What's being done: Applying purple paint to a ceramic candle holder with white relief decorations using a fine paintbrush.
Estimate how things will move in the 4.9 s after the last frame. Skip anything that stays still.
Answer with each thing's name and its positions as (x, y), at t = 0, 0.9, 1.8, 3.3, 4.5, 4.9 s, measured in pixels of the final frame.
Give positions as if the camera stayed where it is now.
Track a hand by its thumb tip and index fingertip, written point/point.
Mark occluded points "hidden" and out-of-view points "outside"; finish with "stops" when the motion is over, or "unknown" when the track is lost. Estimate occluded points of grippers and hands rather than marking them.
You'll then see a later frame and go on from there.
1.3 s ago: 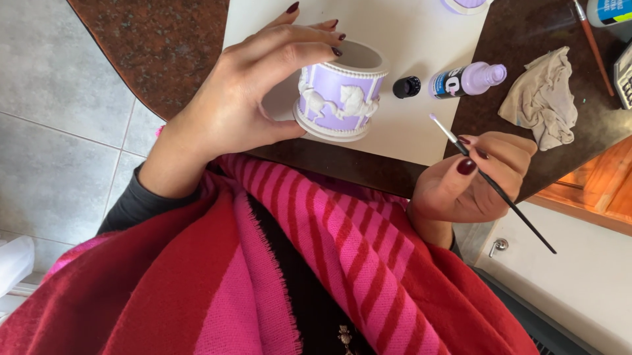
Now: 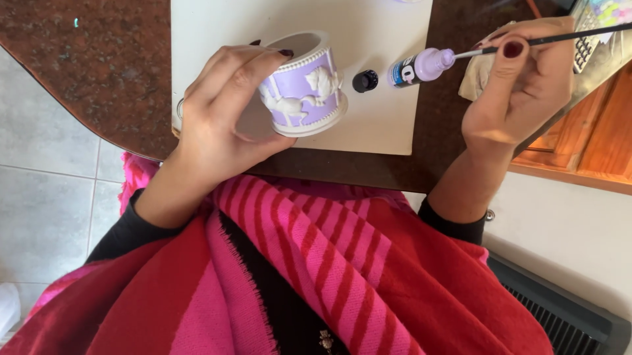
fine black-handled paintbrush: (541, 41) (539, 64) (424, 164) (423, 165) (426, 165) (463, 172)
left hand: (290, 123)/(280, 58) (293, 125)/(278, 65) (300, 131)/(292, 74) (303, 130)/(293, 77) (305, 130)/(294, 75) (286, 125)/(271, 50)
right hand: (518, 40)/(508, 35) (534, 65)/(530, 56) (372, 138)/(374, 129) (370, 136)/(372, 126) (378, 134)/(377, 126) (425, 139)/(422, 132)

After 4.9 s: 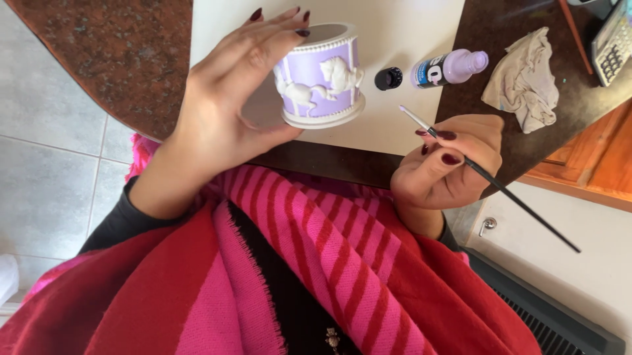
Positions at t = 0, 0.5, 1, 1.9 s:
fine black-handled paintbrush: (490, 178) (457, 184) (430, 169) (589, 116)
left hand: (305, 117)/(299, 37) (303, 112)/(298, 40) (299, 105)/(279, 44) (318, 125)/(317, 62)
right hand: (453, 142)/(448, 134) (410, 152)/(414, 137) (391, 139)/(397, 129) (597, 115)/(578, 109)

